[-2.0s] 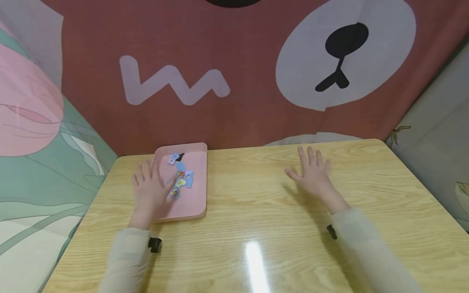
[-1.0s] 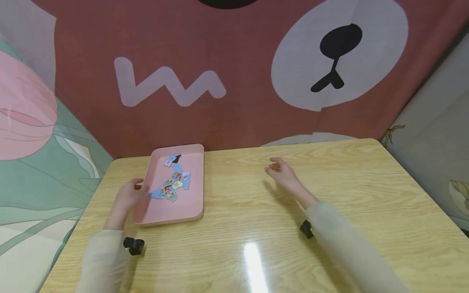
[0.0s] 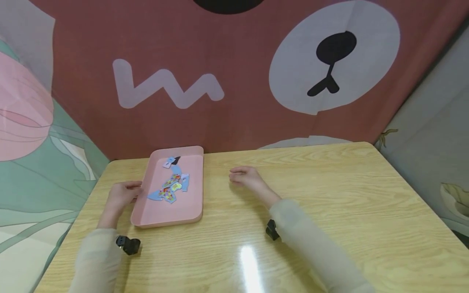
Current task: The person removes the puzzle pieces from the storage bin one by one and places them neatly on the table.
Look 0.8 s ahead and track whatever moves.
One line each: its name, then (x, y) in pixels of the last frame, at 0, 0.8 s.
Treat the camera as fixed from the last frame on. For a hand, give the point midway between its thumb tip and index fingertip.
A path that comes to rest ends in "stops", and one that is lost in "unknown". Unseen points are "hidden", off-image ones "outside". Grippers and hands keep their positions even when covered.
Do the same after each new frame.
pink plastic tray: (171, 186) (185, 185)
left hand: (143, 186) (157, 187)
right hand: (233, 174) (206, 172)

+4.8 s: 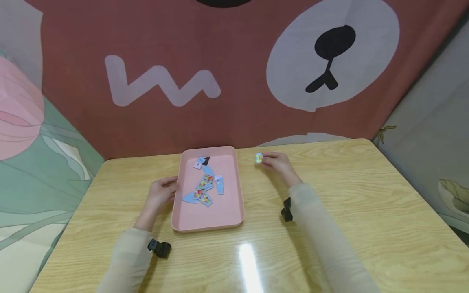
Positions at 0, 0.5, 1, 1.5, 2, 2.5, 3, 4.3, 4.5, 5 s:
small yellow-green puzzle piece: (259, 158) (267, 160) (266, 162) stops
right hand: (265, 158) (273, 160) (269, 161) (272, 162) (272, 162) (271, 161) (273, 161) (214, 172) (214, 174) (211, 177)

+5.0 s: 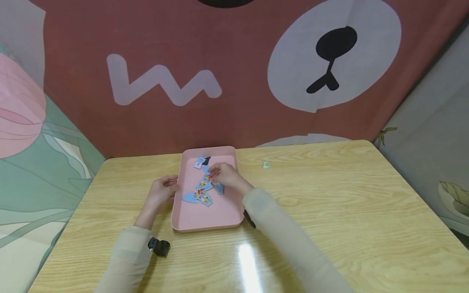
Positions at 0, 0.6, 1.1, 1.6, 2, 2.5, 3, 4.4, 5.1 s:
multicolored patterned puzzle piece: (205, 183) (203, 185) (199, 185) (198, 185) (201, 183) (207, 180) (218, 165) (260, 157) (270, 159)
right hand: (211, 176) (208, 180) (204, 183) (205, 183) (207, 183) (213, 174) (225, 164) (266, 156) (275, 154)

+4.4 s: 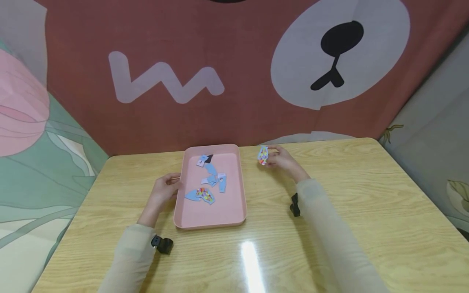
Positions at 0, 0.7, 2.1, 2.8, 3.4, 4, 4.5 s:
multicolored patterned puzzle piece: (263, 155) (273, 157) (284, 159) stops
right hand: (269, 154) (278, 152) (290, 156) (291, 157) (291, 156) (272, 151) (240, 156)

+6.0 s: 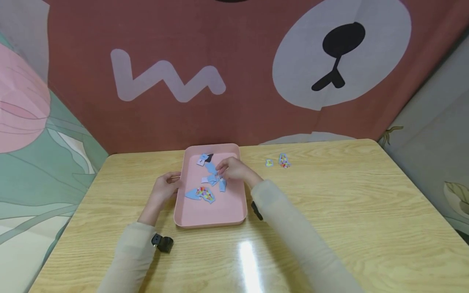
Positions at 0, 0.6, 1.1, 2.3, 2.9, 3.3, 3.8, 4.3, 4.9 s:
long blue puzzle piece with lilac end: (222, 184) (222, 184) (222, 182) (220, 183) (221, 170) (231, 160) (250, 157) (268, 153) (283, 152)
right hand: (222, 174) (223, 176) (224, 178) (221, 179) (223, 165) (236, 155) (254, 149) (272, 148) (289, 148)

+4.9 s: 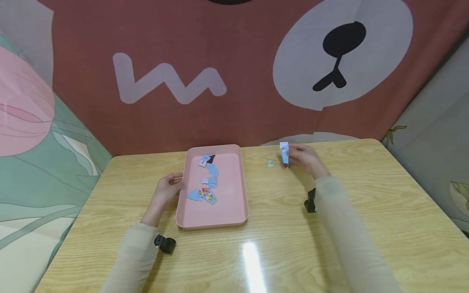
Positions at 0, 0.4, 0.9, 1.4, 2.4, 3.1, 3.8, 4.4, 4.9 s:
long blue puzzle piece with lilac end: (284, 152) (295, 156) (301, 159) (301, 160) stops
right hand: (290, 148) (301, 152) (307, 156) (306, 158) (297, 152) (241, 163) (218, 184) (209, 194) (209, 196)

